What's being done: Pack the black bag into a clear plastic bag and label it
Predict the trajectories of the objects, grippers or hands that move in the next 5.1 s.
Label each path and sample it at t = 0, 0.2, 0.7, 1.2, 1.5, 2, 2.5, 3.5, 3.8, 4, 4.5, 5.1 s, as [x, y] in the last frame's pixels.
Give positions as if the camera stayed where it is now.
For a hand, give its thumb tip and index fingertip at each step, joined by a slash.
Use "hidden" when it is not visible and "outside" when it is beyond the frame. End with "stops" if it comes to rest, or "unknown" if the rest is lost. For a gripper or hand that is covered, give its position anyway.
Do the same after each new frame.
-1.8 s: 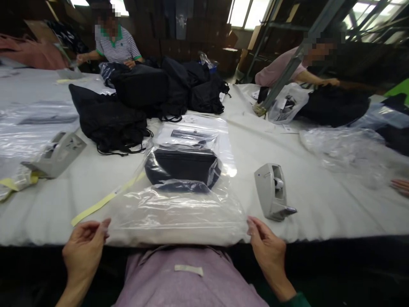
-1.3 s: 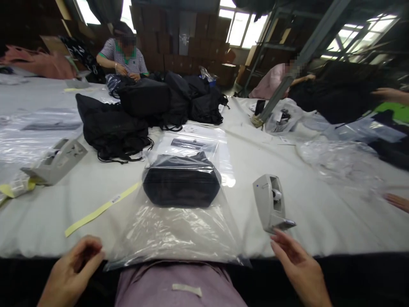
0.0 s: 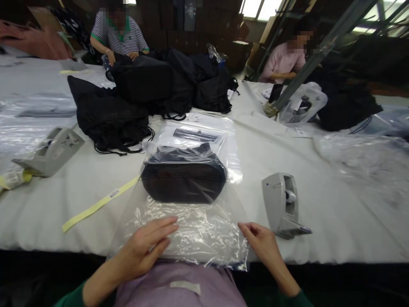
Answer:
black bag in clear plastic bag: [183, 193] [183, 192] [183, 192] [186, 190] [187, 188] [188, 185] [190, 183] [193, 183] [189, 184] [188, 185] [186, 181] [186, 178]
left hand: [166, 238]/[180, 225] [165, 226]/[179, 214] [174, 225]/[186, 216] [158, 218]/[170, 206] [161, 227]/[173, 217] [146, 226]/[158, 216] [125, 215]/[136, 208] [147, 244]/[163, 218] [145, 247]/[157, 229] [147, 243]/[158, 231] [154, 226]/[162, 224] [157, 199]/[159, 203]
right hand: [239, 224]/[240, 231] [243, 227]/[242, 222] [220, 222]/[214, 213] [205, 214]/[199, 211] [206, 216]/[199, 212] [208, 205]/[203, 203] [199, 223]/[191, 206] [183, 214]/[174, 205] [199, 244]/[190, 222] [212, 237]/[204, 230] [208, 245]/[205, 220] [225, 240]/[219, 202]

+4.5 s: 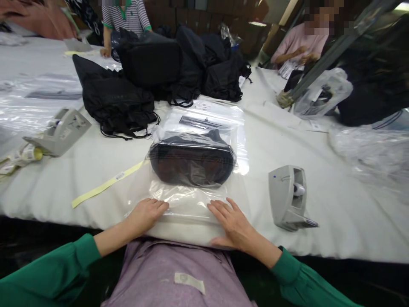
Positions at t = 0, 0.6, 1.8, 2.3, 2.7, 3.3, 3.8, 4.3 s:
black bag in clear plastic bag: [191, 169] [192, 164] [200, 156] [202, 156] [200, 154] [199, 157] [198, 161] [196, 164]
left hand: [158, 209]/[165, 208] [162, 183]/[164, 187] [167, 161]/[168, 162] [172, 155]/[167, 158] [168, 154]/[163, 157] [197, 153]/[196, 145] [194, 154]/[195, 147] [192, 154]/[194, 147]
right hand: [210, 231]/[208, 207] [228, 227]/[225, 190] [258, 175]/[252, 178] [252, 165]/[252, 163] [207, 166]/[212, 146] [215, 157]/[219, 142] [313, 185]/[307, 179] [316, 218]/[307, 219]

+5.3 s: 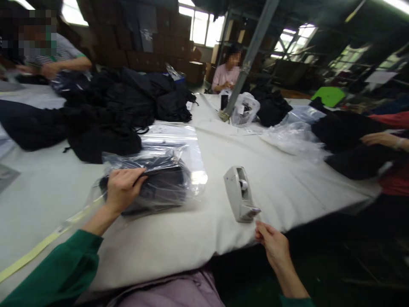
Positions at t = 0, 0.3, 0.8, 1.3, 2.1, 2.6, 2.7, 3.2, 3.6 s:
black bag in clear plastic bag: [151, 183] [143, 180] [138, 182] [135, 182] [136, 180] [136, 178] [135, 179] [130, 181] [128, 179]
piece of clear tape: [258, 219] [250, 220] [175, 187] [163, 170] [155, 161] hidden hidden hidden hidden
left hand: [142, 176]/[142, 169] [140, 174]/[142, 169] [139, 175]/[142, 169] [139, 173]/[140, 169] [138, 173]/[141, 170] [140, 173]/[142, 169] [141, 173]/[143, 169] [106, 193]/[103, 183] [101, 184]/[99, 187]
right hand: [252, 220]/[253, 223] [249, 222]/[253, 225] [175, 187]/[179, 190] [165, 172]/[171, 171] [166, 169]/[161, 158] [159, 184]/[154, 158] [155, 185]/[149, 160] [149, 182]/[144, 162] [130, 185]/[129, 161]

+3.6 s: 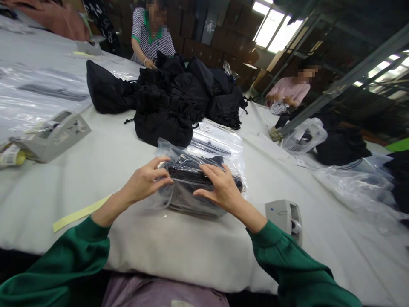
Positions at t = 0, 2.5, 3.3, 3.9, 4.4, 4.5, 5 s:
black bag in clear plastic bag: [195, 185] hidden [199, 189] [188, 194] [177, 189] [180, 188] [187, 186]
piece of clear tape: hidden [315, 284] [239, 227] [174, 179] [171, 173] [172, 175] [177, 173]
right hand: [194, 191]/[200, 166] [321, 292]/[315, 298] unknown

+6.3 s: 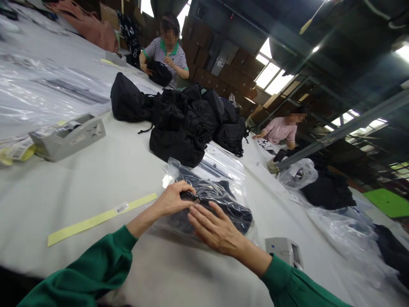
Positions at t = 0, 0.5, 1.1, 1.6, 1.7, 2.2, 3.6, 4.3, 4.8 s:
black bag in clear plastic bag: [206, 207] [207, 209] [201, 210] [240, 209] [232, 217] [208, 243] [216, 232] stops
yellow label backing strip: [104, 217] [104, 217] [104, 217] [104, 217] [104, 217] hidden [160, 203] [184, 254] [121, 234]
white barcode label: [121, 208] [121, 208] [121, 208] [121, 208] hidden hidden [146, 212] hidden hidden
left hand: [193, 202]/[195, 196] [191, 201]/[192, 199] [176, 238]/[169, 230] [281, 227]/[267, 199] [316, 252]/[316, 222] [243, 261]/[254, 228] [146, 217]/[140, 217] [190, 240]/[180, 256] [131, 198]/[123, 201]
right hand: [198, 232]/[189, 220] [191, 207]/[191, 189] [220, 213]/[221, 195] [273, 240]/[258, 234] [263, 255]/[240, 237] outside [208, 257]/[205, 243] [188, 275]/[175, 282] unknown

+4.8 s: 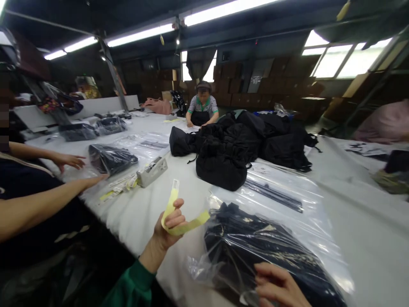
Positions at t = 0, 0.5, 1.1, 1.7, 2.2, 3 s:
yellow label backing strip: [174, 229] [161, 222] [184, 225] stops
white barcode label: hidden [248, 253] [262, 262] [263, 267] [314, 257] [268, 228]
left hand: [178, 204]/[174, 207] [174, 198]/[172, 198] [252, 262]/[244, 262] [252, 261]/[246, 267] [259, 219]/[267, 215] [254, 246]/[262, 237]

